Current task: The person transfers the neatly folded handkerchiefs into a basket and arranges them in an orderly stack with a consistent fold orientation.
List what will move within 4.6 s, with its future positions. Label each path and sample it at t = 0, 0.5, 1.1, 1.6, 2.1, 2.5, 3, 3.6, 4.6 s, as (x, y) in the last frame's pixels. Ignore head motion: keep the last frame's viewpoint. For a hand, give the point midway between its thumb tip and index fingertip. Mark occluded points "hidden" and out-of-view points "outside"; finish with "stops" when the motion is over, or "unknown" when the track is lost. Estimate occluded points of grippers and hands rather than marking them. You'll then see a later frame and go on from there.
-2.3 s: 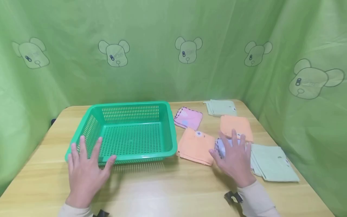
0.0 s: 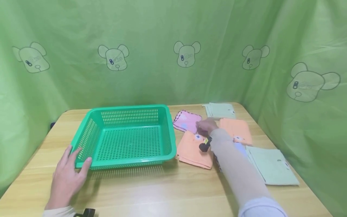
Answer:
pink folded handkerchief: (187, 121) (187, 121) (188, 121) (188, 120) (190, 119) (193, 118) (194, 117) (193, 114) (189, 109)
right hand: (206, 126) (207, 127) (204, 122) (204, 120) (206, 116) (207, 114) (208, 111) (207, 108) (203, 103)

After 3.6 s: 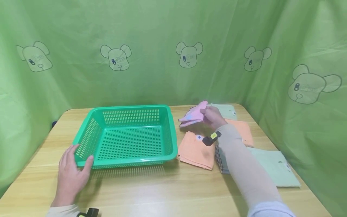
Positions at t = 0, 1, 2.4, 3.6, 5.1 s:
pink folded handkerchief: (195, 115) (191, 110) (185, 103) (172, 105) (155, 117)
right hand: (208, 109) (205, 103) (200, 96) (185, 97) (169, 108)

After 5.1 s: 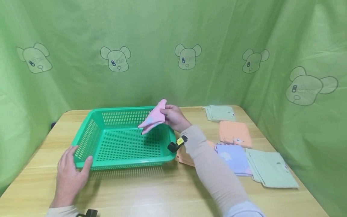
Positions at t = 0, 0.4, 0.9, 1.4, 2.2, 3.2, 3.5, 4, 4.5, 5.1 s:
pink folded handkerchief: (155, 118) (152, 120) (149, 120) (144, 122) (141, 133) (139, 139) stops
right hand: (168, 109) (165, 111) (162, 111) (157, 113) (154, 125) (156, 131) (157, 128) (158, 127) (157, 122) (163, 111)

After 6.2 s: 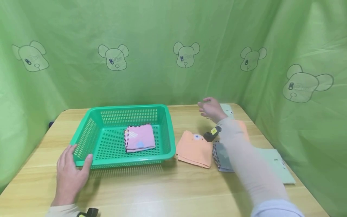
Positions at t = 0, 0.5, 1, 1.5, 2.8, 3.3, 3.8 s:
orange folded handkerchief: (242, 129) (242, 129) (242, 129) (242, 129) hidden (229, 128) (228, 127)
right hand: (209, 102) (224, 105) (235, 110) unknown

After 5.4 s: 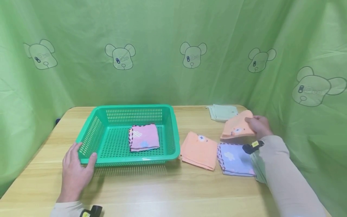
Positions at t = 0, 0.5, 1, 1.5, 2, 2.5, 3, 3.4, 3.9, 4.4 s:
orange folded handkerchief: hidden hidden (236, 122) (233, 120) (231, 118) (227, 116) (222, 114) (219, 112) (214, 111) (209, 109)

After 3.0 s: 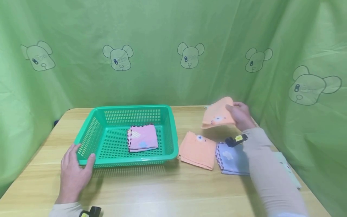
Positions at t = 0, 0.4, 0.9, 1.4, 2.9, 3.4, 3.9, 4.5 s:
orange folded handkerchief: (220, 113) (216, 112) (211, 110) (206, 109) (193, 105) (188, 105) (182, 106) (176, 108)
right hand: (236, 104) (233, 103) (228, 101) (223, 99) (210, 96) (205, 95) (198, 96) (192, 97)

